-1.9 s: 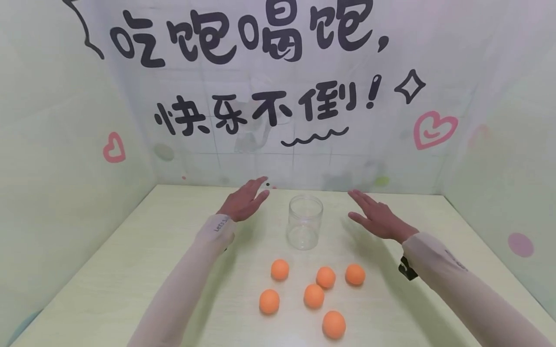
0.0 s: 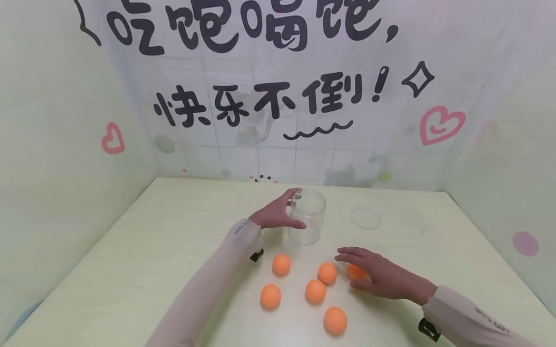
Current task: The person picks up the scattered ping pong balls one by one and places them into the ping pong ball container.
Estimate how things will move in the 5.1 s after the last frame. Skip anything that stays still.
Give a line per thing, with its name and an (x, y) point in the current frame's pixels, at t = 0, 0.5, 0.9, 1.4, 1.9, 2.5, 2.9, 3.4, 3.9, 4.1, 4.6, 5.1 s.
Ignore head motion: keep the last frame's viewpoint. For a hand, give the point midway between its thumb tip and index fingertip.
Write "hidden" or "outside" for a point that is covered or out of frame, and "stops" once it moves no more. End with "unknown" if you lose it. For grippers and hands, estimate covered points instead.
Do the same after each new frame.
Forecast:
orange ping pong ball: (357, 272) (356, 278) (356, 279) (354, 279) (357, 277) (358, 253) (359, 248) (357, 243) (360, 234) (355, 219) (330, 191) (318, 195)
right hand: (335, 271) (339, 284) (339, 289) (337, 289) (340, 284) (341, 263) (342, 258) (340, 251) (342, 242) (338, 227) (313, 198) (301, 202)

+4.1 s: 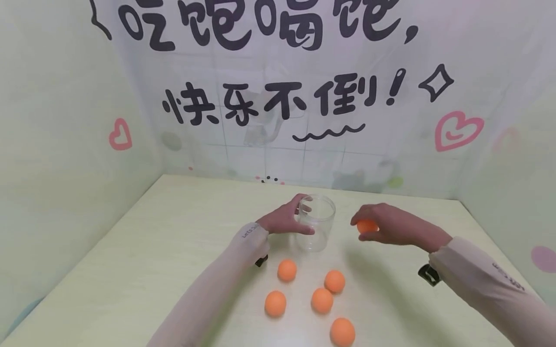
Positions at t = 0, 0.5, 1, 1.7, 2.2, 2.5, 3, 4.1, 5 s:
orange ping pong ball: (367, 226) (342, 196) (329, 199) (319, 204) (317, 207) (316, 207) (322, 234) stops
right hand: (349, 233) (324, 203) (311, 206) (304, 212) (302, 215) (301, 215) (301, 215) (312, 208) (329, 323)

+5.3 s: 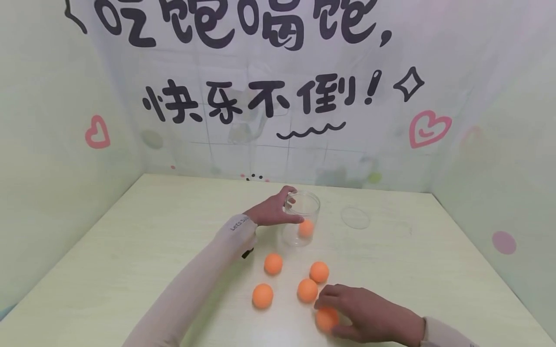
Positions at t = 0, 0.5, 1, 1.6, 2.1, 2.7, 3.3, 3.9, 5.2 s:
orange ping pong ball: (327, 319) (327, 323) (328, 326) (329, 326) (332, 328) (335, 306) (337, 280) (341, 241) (332, 201)
right hand: (316, 319) (314, 331) (315, 333) (314, 334) (321, 336) (321, 314) (324, 288) (327, 248) (316, 205)

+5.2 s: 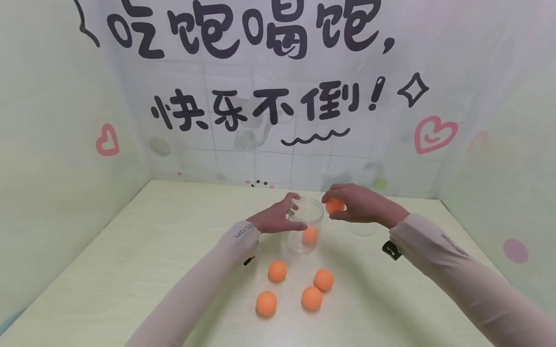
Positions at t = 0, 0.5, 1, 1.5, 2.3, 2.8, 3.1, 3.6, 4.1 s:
orange ping pong ball: (335, 206) (319, 204) (307, 207) (303, 209) (290, 237) stops
right hand: (320, 211) (305, 208) (295, 210) (291, 214) (291, 216) (291, 216) (291, 216) (295, 213) (300, 225)

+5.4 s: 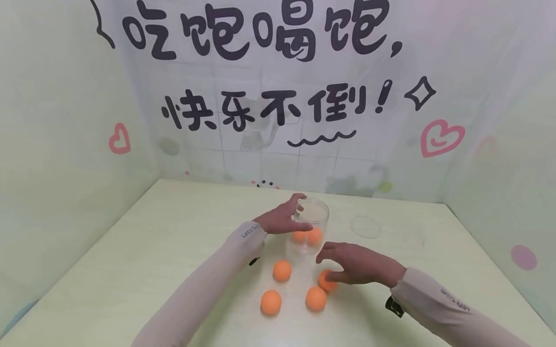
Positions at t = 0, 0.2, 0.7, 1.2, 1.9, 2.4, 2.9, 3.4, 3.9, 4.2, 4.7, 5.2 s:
orange ping pong ball: (328, 280) (328, 280) (328, 279) (328, 280) (328, 280) (329, 275) (332, 266) (341, 251) (348, 233) (348, 224) (344, 206) (328, 197)
right hand: (316, 271) (316, 276) (314, 284) (313, 286) (313, 285) (316, 279) (319, 271) (328, 256) (334, 239) (334, 229) (330, 212) (314, 202)

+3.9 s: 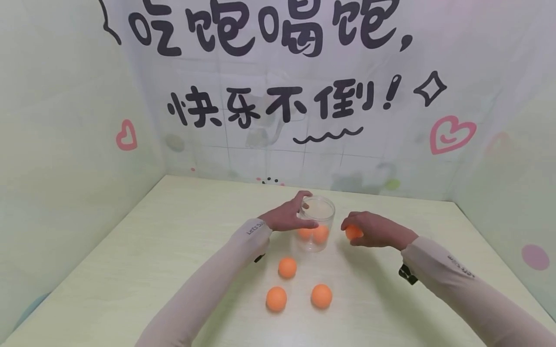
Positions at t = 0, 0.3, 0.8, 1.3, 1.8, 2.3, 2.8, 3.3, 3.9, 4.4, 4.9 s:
orange ping pong ball: (354, 231) (354, 223) (351, 205) (334, 196) (321, 202) (319, 206) (317, 206) (313, 233) stops
right hand: (340, 238) (340, 228) (336, 211) (320, 200) (307, 206) (304, 211) (303, 212) (302, 213) (307, 206) (313, 203) (313, 206)

